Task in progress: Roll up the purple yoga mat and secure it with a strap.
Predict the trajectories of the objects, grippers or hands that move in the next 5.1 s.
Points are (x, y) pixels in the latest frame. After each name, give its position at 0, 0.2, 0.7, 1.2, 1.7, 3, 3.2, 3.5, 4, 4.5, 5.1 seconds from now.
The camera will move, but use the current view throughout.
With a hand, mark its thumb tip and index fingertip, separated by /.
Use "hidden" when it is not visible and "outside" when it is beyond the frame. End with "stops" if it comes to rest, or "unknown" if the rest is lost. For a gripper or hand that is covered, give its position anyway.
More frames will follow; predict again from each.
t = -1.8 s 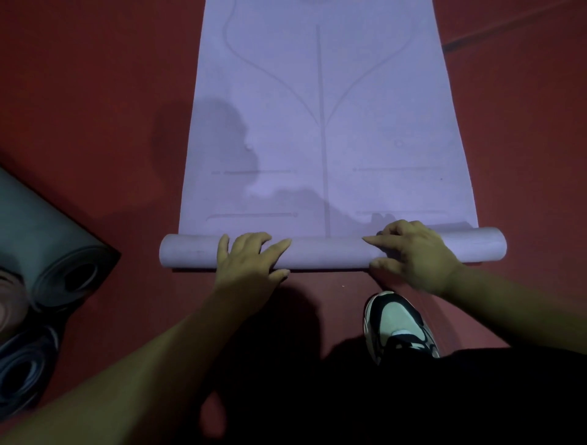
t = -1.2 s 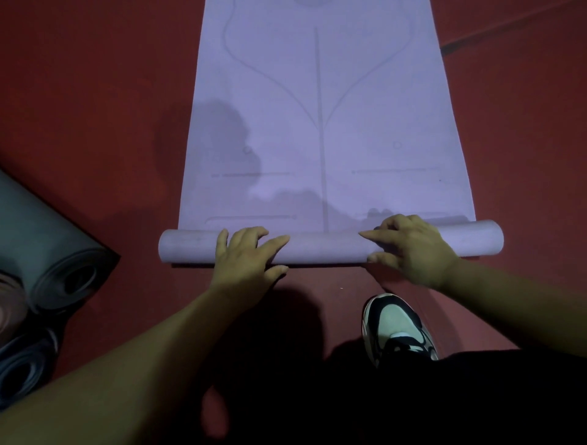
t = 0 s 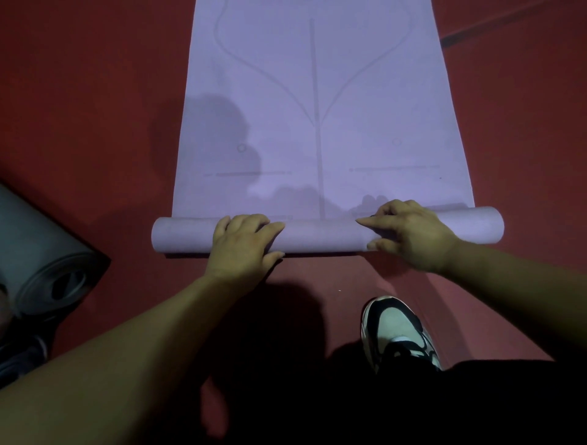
purple yoga mat: (321, 138) (320, 133) (319, 132) (320, 127) (320, 124) (323, 108) (322, 102) (322, 99) (321, 96) (321, 92) (322, 81)
left hand: (282, 257)/(276, 231) (281, 244)/(278, 221) (282, 237)/(284, 211) (282, 234)/(286, 208) (288, 220)/(290, 194) (282, 206)/(283, 179) (280, 200)/(281, 173) (280, 197)/(276, 178) (278, 194)/(272, 175) (277, 194)/(271, 163) (272, 188)/(270, 163)
right hand: (370, 245)/(359, 218) (368, 245)/(361, 217) (367, 239)/(358, 209) (367, 231)/(359, 200) (360, 226)/(353, 196) (365, 210)/(366, 183) (366, 203)/(370, 183) (366, 203)/(370, 178) (369, 193)/(373, 171) (368, 192)/(372, 169) (366, 179)/(368, 165)

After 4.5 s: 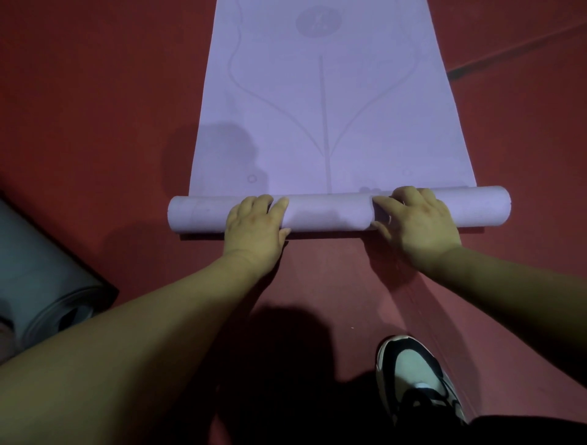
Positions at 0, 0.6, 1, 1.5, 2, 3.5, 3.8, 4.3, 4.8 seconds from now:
purple yoga mat: (330, 129) (331, 119) (329, 114) (329, 102) (330, 122) (335, 203) (333, 201) (334, 199) (333, 193)
left hand: (286, 228)/(280, 196) (281, 222)/(279, 196) (285, 214)/(279, 184) (293, 201)/(285, 169) (294, 219)/(284, 189) (303, 327)/(298, 291) (303, 322)/(298, 293) (307, 315)/(300, 281) (303, 309)/(291, 273)
right hand: (379, 226)/(383, 203) (377, 213)/(379, 198) (372, 212)/(376, 192) (360, 212)/(371, 176) (371, 214)/(381, 191) (386, 331)/(384, 293) (384, 320)/(381, 285) (391, 316)/(392, 279) (383, 311)/(389, 271)

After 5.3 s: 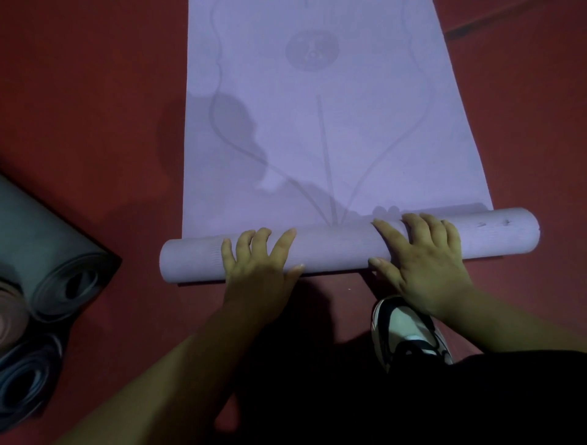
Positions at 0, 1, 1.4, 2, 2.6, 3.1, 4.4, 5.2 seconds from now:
purple yoga mat: (331, 150) (326, 140) (326, 137) (325, 129) (325, 122) (324, 118) (321, 107) (320, 94)
left hand: (297, 265)/(283, 233) (296, 255)/(274, 222) (295, 249)/(274, 221) (296, 240)/(280, 208) (294, 233)/(278, 198) (291, 225)/(277, 193) (290, 210)/(283, 175) (303, 210)/(284, 161)
right hand: (376, 257)/(383, 223) (372, 243)/(380, 213) (373, 246)/(387, 212) (372, 236)/(385, 203) (372, 225)/(384, 193) (368, 220)/(380, 187) (369, 208)/(378, 173) (362, 205)/(370, 157)

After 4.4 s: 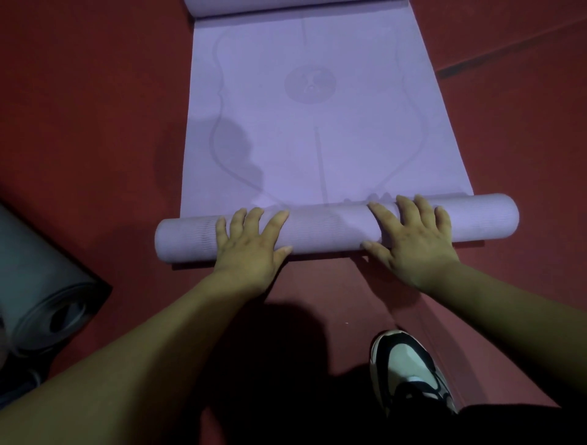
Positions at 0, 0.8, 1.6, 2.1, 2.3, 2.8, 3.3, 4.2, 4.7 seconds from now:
purple yoga mat: (319, 141) (319, 129) (316, 122) (316, 120) (317, 116) (318, 116) (328, 173) (322, 193) (325, 188)
left hand: (288, 242)/(281, 206) (300, 242)/(282, 192) (302, 229)/(288, 179) (305, 221)/(296, 174) (307, 217)/(296, 168) (302, 219)/(295, 176) (317, 301)/(303, 257) (319, 334)/(313, 282) (318, 323)/(312, 270)
right hand: (366, 241)/(375, 205) (359, 237)/(367, 189) (352, 224)/(359, 177) (350, 217)/(353, 173) (347, 217)/(350, 172) (351, 214)/(352, 178) (375, 289)/(370, 246) (378, 321)/(372, 282) (359, 322)/(364, 280)

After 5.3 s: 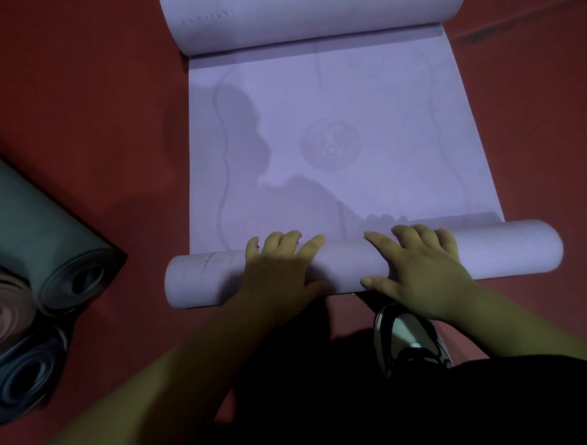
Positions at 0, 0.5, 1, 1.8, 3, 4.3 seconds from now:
purple yoga mat: (338, 157) (339, 152) (339, 147) (337, 135) (336, 120) (332, 108)
left hand: (331, 284)/(316, 238) (329, 277)/(313, 237) (327, 271)/(310, 228) (322, 266)/(308, 223) (322, 245)/(307, 203) (327, 235)/(317, 191)
right hand: (365, 279)/(371, 238) (365, 271)/(373, 234) (364, 266)/(374, 228) (365, 249)/(375, 213) (366, 238)/(381, 196) (367, 218)/(378, 177)

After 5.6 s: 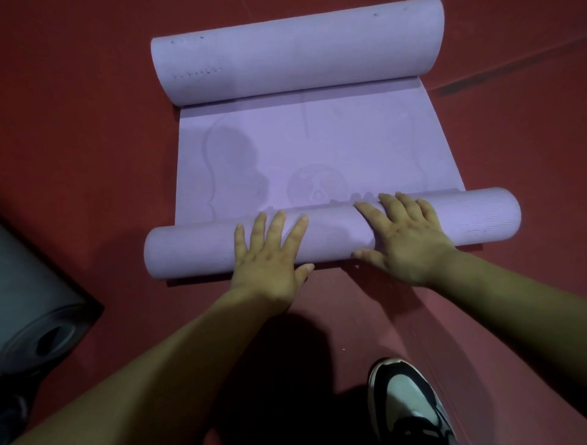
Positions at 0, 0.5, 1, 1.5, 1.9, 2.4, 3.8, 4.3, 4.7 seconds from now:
purple yoga mat: (314, 149) (314, 143) (323, 162) (324, 231) (320, 235) (322, 230) (320, 216) (320, 211) (318, 207)
left hand: (313, 261)/(300, 212) (310, 247)/(297, 196) (303, 277)/(290, 228) (310, 368)/(297, 308) (311, 372)/(298, 306) (312, 362)/(297, 304) (307, 337)/(290, 288) (308, 326)/(291, 278) (304, 323)/(289, 274)
right hand: (357, 250)/(362, 200) (355, 251)/(358, 197) (357, 274)/(362, 222) (370, 367)/(358, 292) (361, 371)/(358, 300) (356, 362)/(362, 302) (359, 322)/(359, 274) (359, 310)/(361, 262) (357, 303)/(361, 257)

